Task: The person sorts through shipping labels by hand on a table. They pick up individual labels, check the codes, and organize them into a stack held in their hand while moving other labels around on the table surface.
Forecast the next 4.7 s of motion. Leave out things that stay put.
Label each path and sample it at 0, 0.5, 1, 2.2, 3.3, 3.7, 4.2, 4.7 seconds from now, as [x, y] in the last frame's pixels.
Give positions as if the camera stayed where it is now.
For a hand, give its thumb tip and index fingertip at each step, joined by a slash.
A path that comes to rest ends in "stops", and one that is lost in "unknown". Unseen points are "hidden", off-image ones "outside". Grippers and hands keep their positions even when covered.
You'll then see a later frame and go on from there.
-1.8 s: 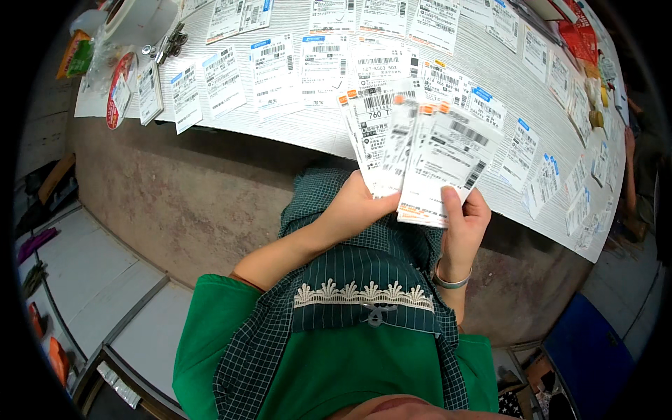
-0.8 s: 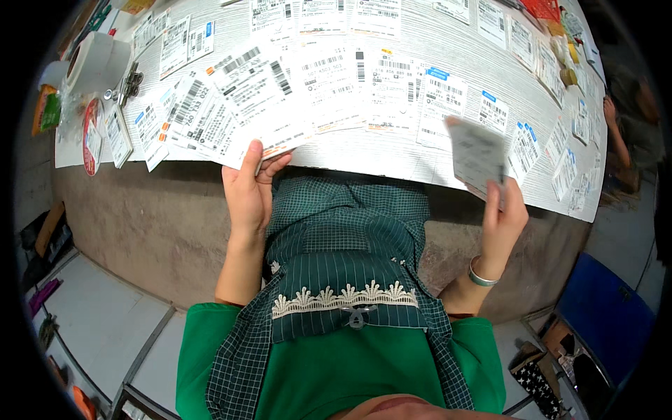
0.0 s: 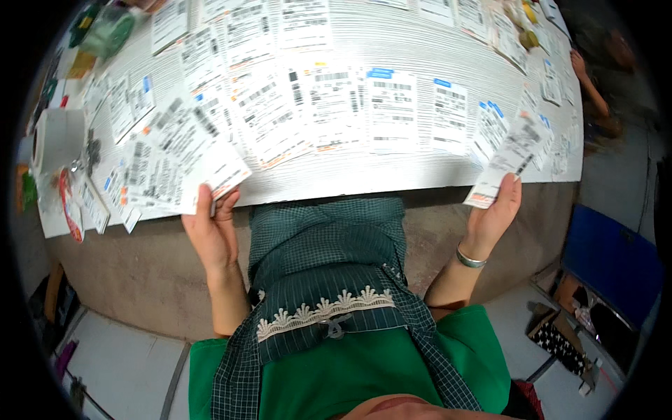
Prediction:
stack of orange-marked shipping labels: [507, 160] [542, 176] [448, 114] stops
bunch of orange-marked shipping labels: [184, 157] [107, 197] [207, 158] [280, 168] [271, 173] [295, 170] [304, 163] [331, 164]
thin set of orange-marked shipping labels: hidden hidden hidden [375, 173] [327, 164] [376, 144] [390, 107] [390, 107]
left hand: [200, 187]/[199, 169] [132, 210]/[136, 191] [224, 194]/[227, 176] [307, 203]/[319, 192] [313, 203]/[318, 186] [320, 205]/[321, 185] [326, 199]/[326, 180] [327, 200]/[328, 181]
right hand: [510, 175]/[506, 160] [539, 192]/[534, 182] [457, 129]/[468, 136] [385, 191]/[388, 200] [343, 191]/[354, 191] [391, 163]/[395, 176] [357, 181]/[368, 184] [369, 190]/[365, 188]

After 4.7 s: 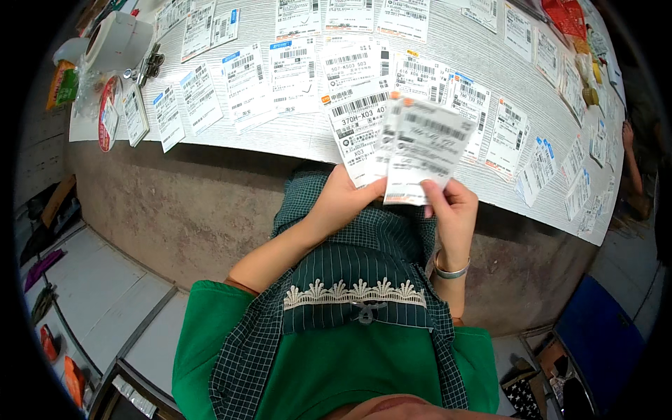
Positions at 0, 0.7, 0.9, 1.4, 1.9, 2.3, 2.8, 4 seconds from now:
bunch of orange-marked shipping labels: [404, 145] [401, 191] [398, 184] [425, 105] [408, 83] stops
blue-tabbed shipping label: [169, 118] [169, 118] [169, 118] [169, 118] [169, 118] [169, 118] [198, 170] [157, 148]
blue-tabbed shipping label: [201, 98] [201, 98] [201, 98] [201, 98] [201, 98] [201, 98] [201, 98] [176, 132]
left hand: [390, 178]/[393, 162] [379, 217]/[390, 212] [372, 201]/[381, 195] [348, 193]/[357, 187] [298, 184]/[310, 184] [164, 139]/[184, 149] [187, 182]/[192, 171] [155, 160]/[155, 146]
right hand: [428, 183]/[424, 180] [407, 211]/[404, 208] [403, 210]/[404, 206] [439, 127]/[441, 140] [424, 132]/[435, 144] [338, 129]/[348, 133] [200, 177]/[206, 170] [239, 60]/[242, 41]

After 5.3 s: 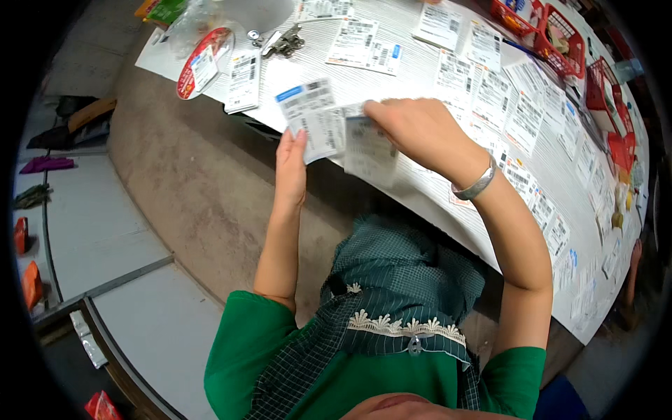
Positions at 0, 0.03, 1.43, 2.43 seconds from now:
blue-tabbed shipping label: [312, 119] [324, 119] [307, 123] [352, 116]
blue-tabbed shipping label: [370, 149] [372, 143] [332, 147] hidden
blue-tabbed shipping label: [438, 143] [438, 143] [438, 143] [400, 149]
left hand: [299, 132]/[305, 119] [310, 133]/[318, 120] [309, 143]/[310, 128] [361, 145]/[364, 131]
right hand: [388, 130]/[385, 121] [388, 126]/[384, 118] [456, 113]/[453, 109] [434, 151]/[441, 137]

